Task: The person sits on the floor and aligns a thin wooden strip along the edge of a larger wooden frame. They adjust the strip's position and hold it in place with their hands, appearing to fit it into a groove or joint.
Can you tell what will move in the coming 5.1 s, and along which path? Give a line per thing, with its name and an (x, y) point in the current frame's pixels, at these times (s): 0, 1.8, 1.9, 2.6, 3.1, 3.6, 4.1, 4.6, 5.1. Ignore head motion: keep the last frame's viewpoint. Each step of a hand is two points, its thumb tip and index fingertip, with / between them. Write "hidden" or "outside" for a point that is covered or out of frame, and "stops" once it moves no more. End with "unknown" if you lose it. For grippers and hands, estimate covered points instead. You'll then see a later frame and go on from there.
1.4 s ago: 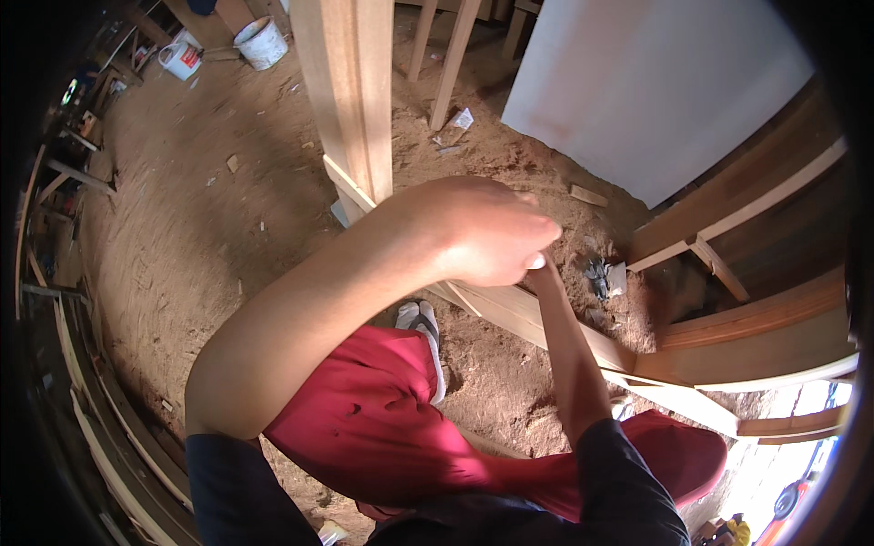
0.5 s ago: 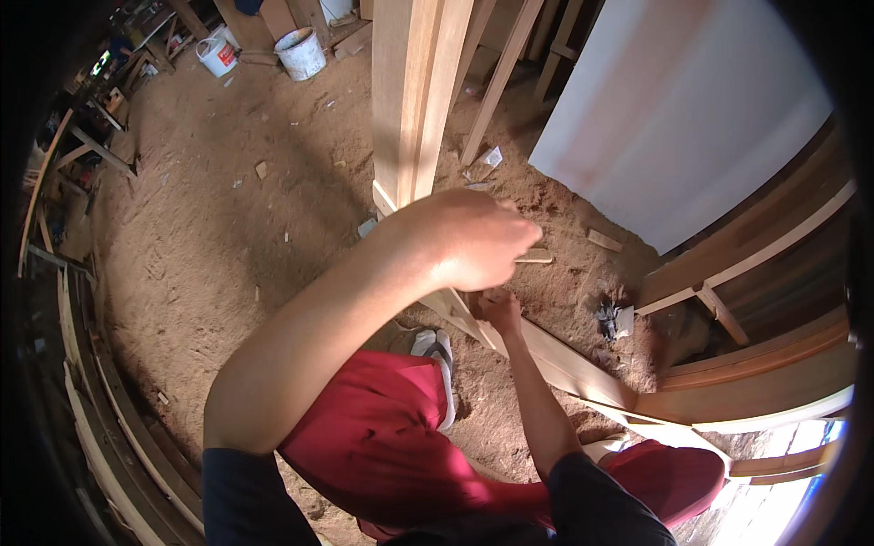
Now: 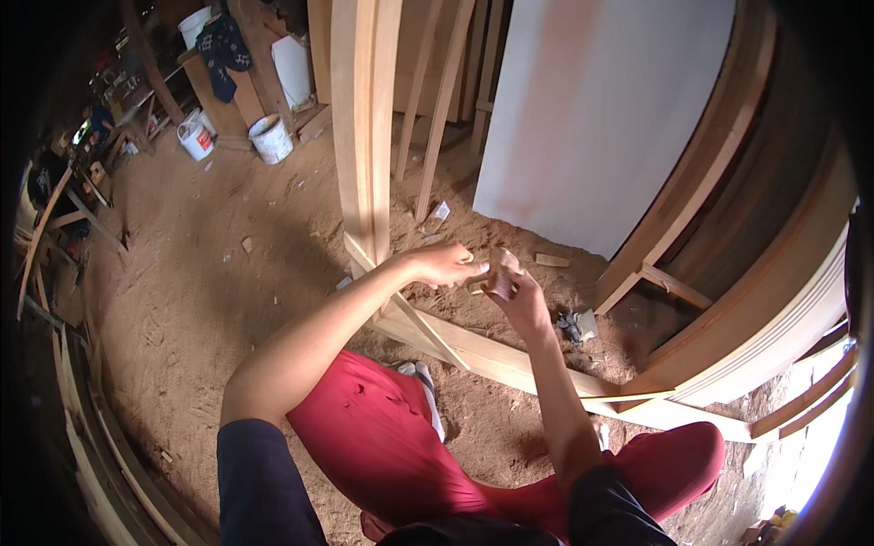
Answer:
wooden sanding block with sandpaper: (500, 270) hidden hidden (394, 247) (394, 250) (421, 323) (399, 314) stops
left hand: (482, 271)/(459, 279) (410, 386)/(406, 392) stops
right hand: (510, 270)/(500, 269) (390, 204)/(388, 197) (389, 201)/(388, 192) (390, 240)/(395, 234) (389, 252)/(384, 247) (431, 326)/(426, 316) (414, 312)/(407, 313) (417, 313)/(406, 314) (422, 328)/(411, 323)

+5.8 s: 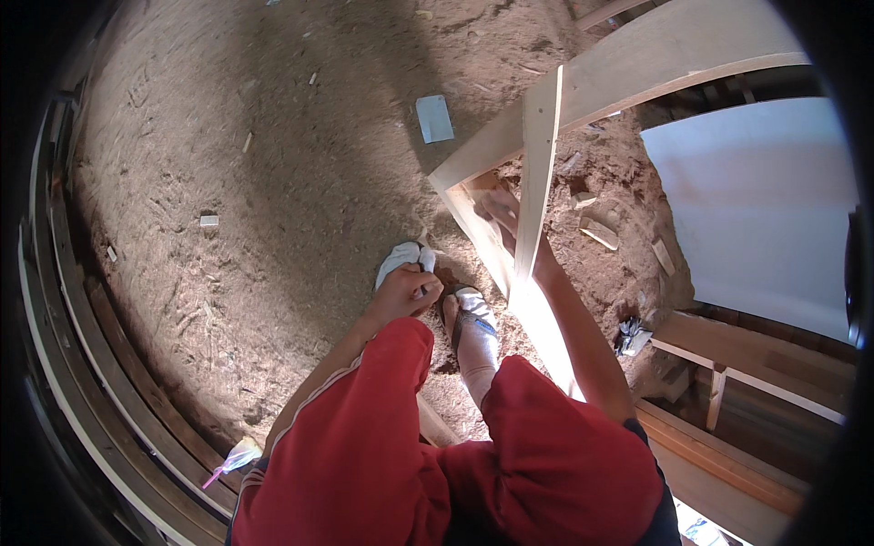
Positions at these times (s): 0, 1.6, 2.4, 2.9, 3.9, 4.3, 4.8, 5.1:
wooden sanding block with sandpaper: (488, 191) (536, 283) (572, 344) (592, 389) (578, 353) (558, 305) (560, 257) (558, 248)
left hand: (441, 290)/(434, 286) (423, 282)/(426, 280) (412, 272)/(416, 273) (409, 270)/(413, 273) (416, 274)/(418, 274) (423, 278)/(426, 275) (438, 280)/(438, 278) (438, 281)/(438, 278)
right hand: (507, 210)/(494, 192) (532, 307)/(530, 288) (572, 345)/(570, 335) (595, 383)/(592, 382) (570, 350)/(577, 348) (565, 307)/(564, 303) (567, 261)/(568, 247) (542, 263)/(541, 238)

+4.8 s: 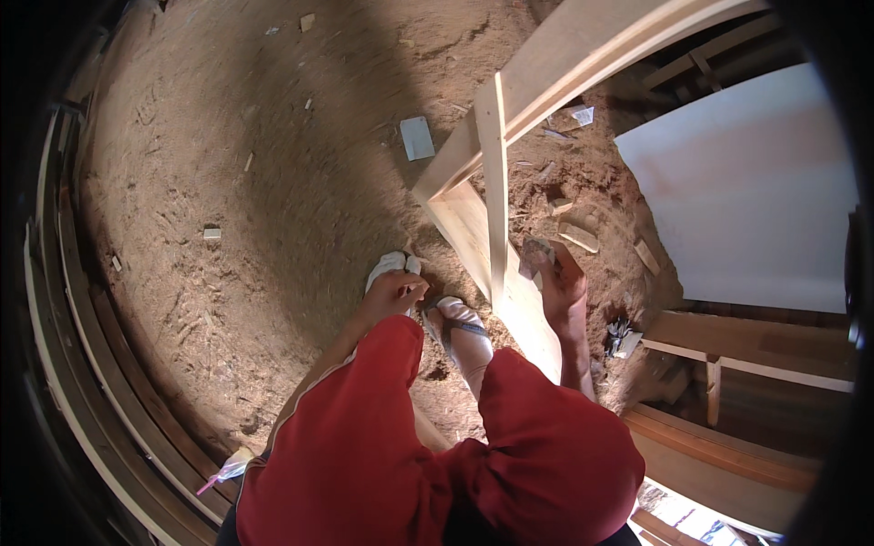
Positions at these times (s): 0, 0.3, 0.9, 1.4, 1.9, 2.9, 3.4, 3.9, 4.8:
wooden sanding block with sandpaper: (535, 257) (527, 242) (508, 295) (563, 248) (703, 53) (636, 84) (610, 112) (543, 150) (588, 113)
right hand: (543, 259)/(543, 247) (514, 258)/(510, 233) (509, 287)/(507, 280) (571, 244)/(573, 247) (726, 20)/(724, 31) (657, 62)/(655, 75) (623, 85)/(625, 100) (539, 137)/(551, 150) (606, 77)/(607, 98)

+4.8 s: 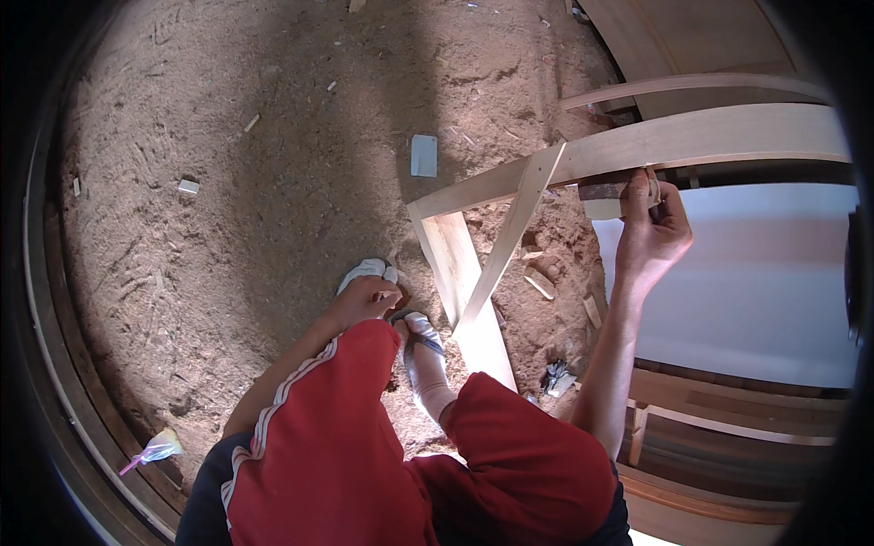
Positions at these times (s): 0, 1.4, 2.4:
wooden sanding block with sandpaper: (615, 195) (474, 228) (475, 227)
left hand: (398, 299)/(398, 295) (399, 303)/(400, 299) (412, 299)/(417, 274)
right hand: (639, 174)/(632, 188) (480, 225)/(488, 221) (484, 222)/(482, 220)

